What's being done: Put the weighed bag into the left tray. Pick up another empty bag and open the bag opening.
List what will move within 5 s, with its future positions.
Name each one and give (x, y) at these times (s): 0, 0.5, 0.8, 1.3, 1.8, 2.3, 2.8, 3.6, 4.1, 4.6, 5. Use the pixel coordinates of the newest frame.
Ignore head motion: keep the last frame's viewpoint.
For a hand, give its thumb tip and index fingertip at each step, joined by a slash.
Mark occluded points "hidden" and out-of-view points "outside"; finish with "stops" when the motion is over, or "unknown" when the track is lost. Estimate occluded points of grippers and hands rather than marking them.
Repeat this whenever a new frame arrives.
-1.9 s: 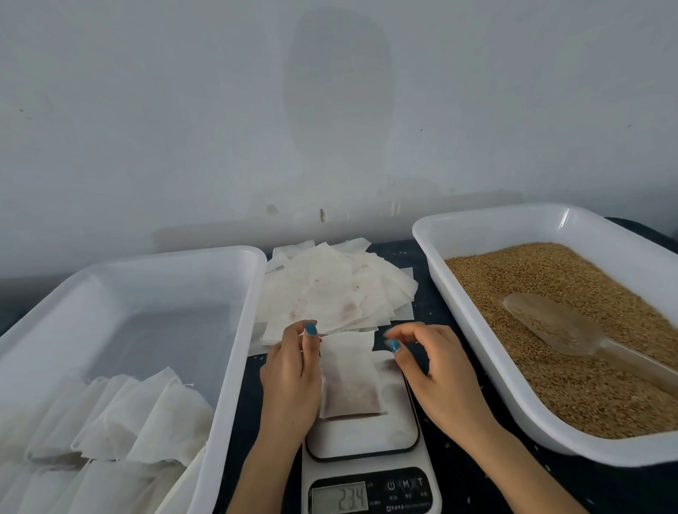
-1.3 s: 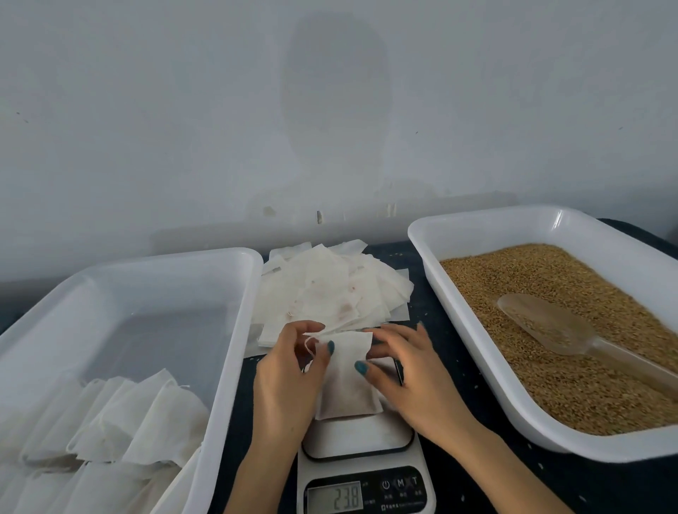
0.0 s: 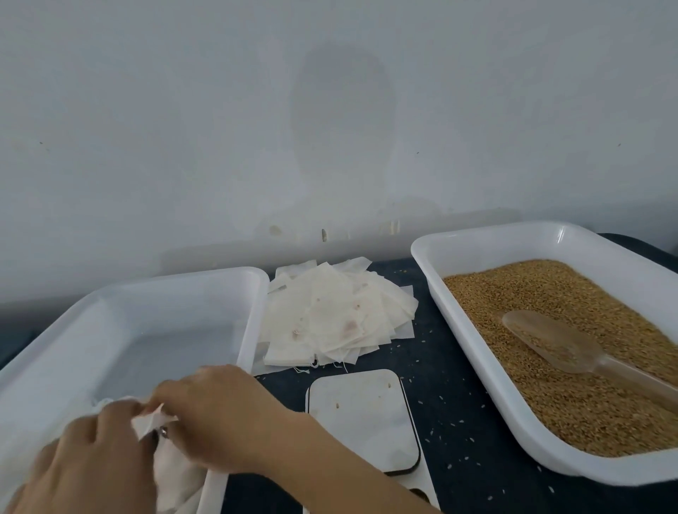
white filter bag: hidden hidden hidden (324, 306) (327, 298) (354, 304) (378, 325) (364, 349) (365, 349) (356, 342) (366, 344)
right hand: (168, 412)/(156, 394) (279, 289)/(259, 283) (391, 342)/(379, 335) (391, 342)/(379, 335) (378, 325)/(377, 314) (386, 305)/(369, 312) (376, 316)/(376, 325) (366, 336)/(369, 328) (374, 337)/(382, 332) (372, 336)/(363, 329) (374, 337)/(375, 334)

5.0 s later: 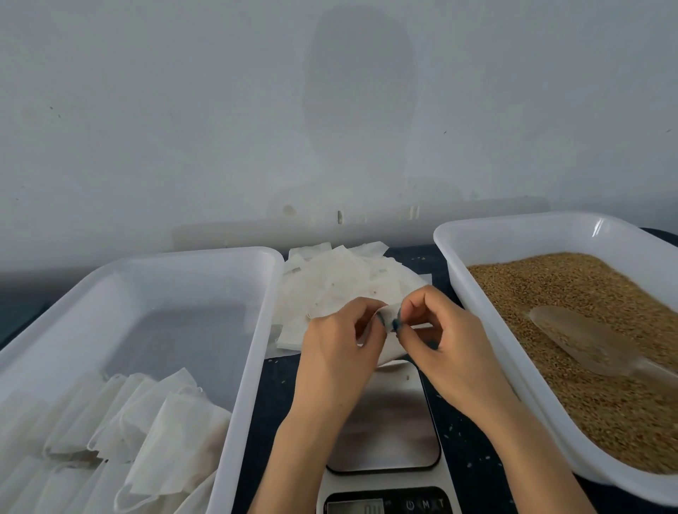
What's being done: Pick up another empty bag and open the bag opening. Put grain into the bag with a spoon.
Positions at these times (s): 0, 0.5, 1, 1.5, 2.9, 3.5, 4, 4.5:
white filter bag: (389, 334) (386, 323) (391, 336) (384, 336) (399, 348) (434, 356) (440, 362) (442, 367)
clear plastic scoop: (603, 350) (603, 350) (603, 350) (603, 350) (573, 348) (576, 350) (579, 354) (557, 338)
left hand: (376, 316)/(387, 310) (367, 309)/(361, 316) (427, 378)/(404, 305) (398, 356)/(386, 336) (419, 367)/(416, 342) (464, 381)/(461, 351) (458, 389)/(450, 366) (467, 395)/(454, 361)
right hand: (397, 326)/(400, 324) (395, 342)/(377, 325) (384, 337)/(406, 362) (586, 346)/(571, 311) (631, 385)/(608, 369) unknown

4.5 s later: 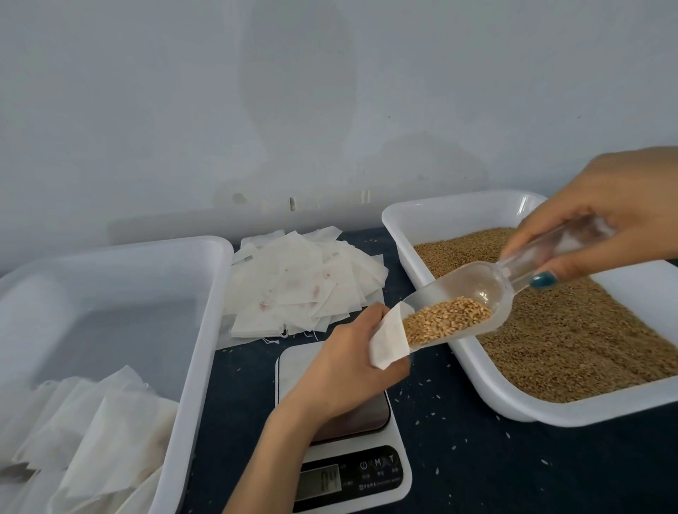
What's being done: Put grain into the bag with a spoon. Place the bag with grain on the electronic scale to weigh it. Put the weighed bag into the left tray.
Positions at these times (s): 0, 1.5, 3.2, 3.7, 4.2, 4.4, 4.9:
white filter bag: (390, 337) (326, 321) (329, 362) (332, 350) (125, 391) (132, 435) (125, 437)
clear plastic scoop: (479, 297) (547, 308) (541, 310) stops
left hand: (410, 358)/(398, 330) (346, 296)/(375, 310) (280, 307)/(290, 308) (329, 329)/(322, 336) unknown
right hand: (552, 266)/(488, 253) (586, 331)/(573, 298) (376, 325)/(368, 314) (337, 339)/(333, 320) (113, 361)/(155, 355) (126, 396)/(156, 392) (204, 360)/(184, 362)

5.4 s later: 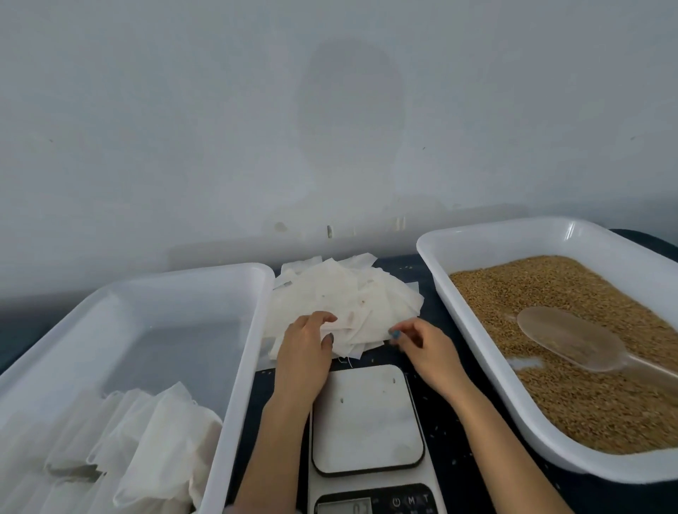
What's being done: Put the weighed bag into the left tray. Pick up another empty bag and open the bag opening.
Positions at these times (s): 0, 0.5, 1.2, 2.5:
white filter bag: hidden (334, 317) (364, 309) (372, 301)
left hand: (325, 335)/(332, 316) (325, 316)/(325, 316) (344, 323)/(345, 316) (373, 319)/(351, 315)
right hand: (393, 330)/(389, 330) (394, 342)/(389, 339) (380, 313)/(373, 301) (370, 314)/(371, 319)

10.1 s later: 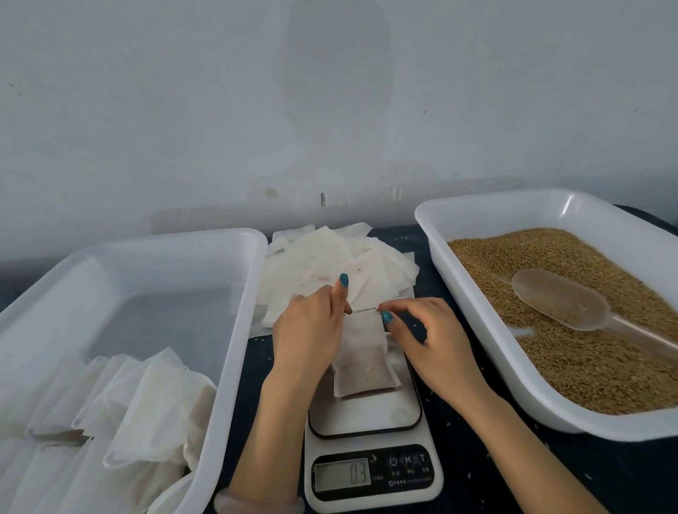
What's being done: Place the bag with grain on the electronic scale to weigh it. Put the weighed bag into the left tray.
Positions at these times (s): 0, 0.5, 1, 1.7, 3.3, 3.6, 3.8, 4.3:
white filter bag: (362, 355) (362, 355) (364, 352) (171, 371) (118, 431) (108, 446) stops
left hand: (345, 280)/(343, 305) (338, 280)/(329, 310) (368, 302)/(355, 314) (120, 377)/(121, 375) unknown
right hand: (389, 313)/(379, 307) (393, 312)/(389, 298) (379, 326)/(374, 302) (166, 343)/(210, 345) (152, 402)/(137, 360) (314, 300)/(300, 299) (388, 298)/(384, 299) (394, 312)/(394, 313)

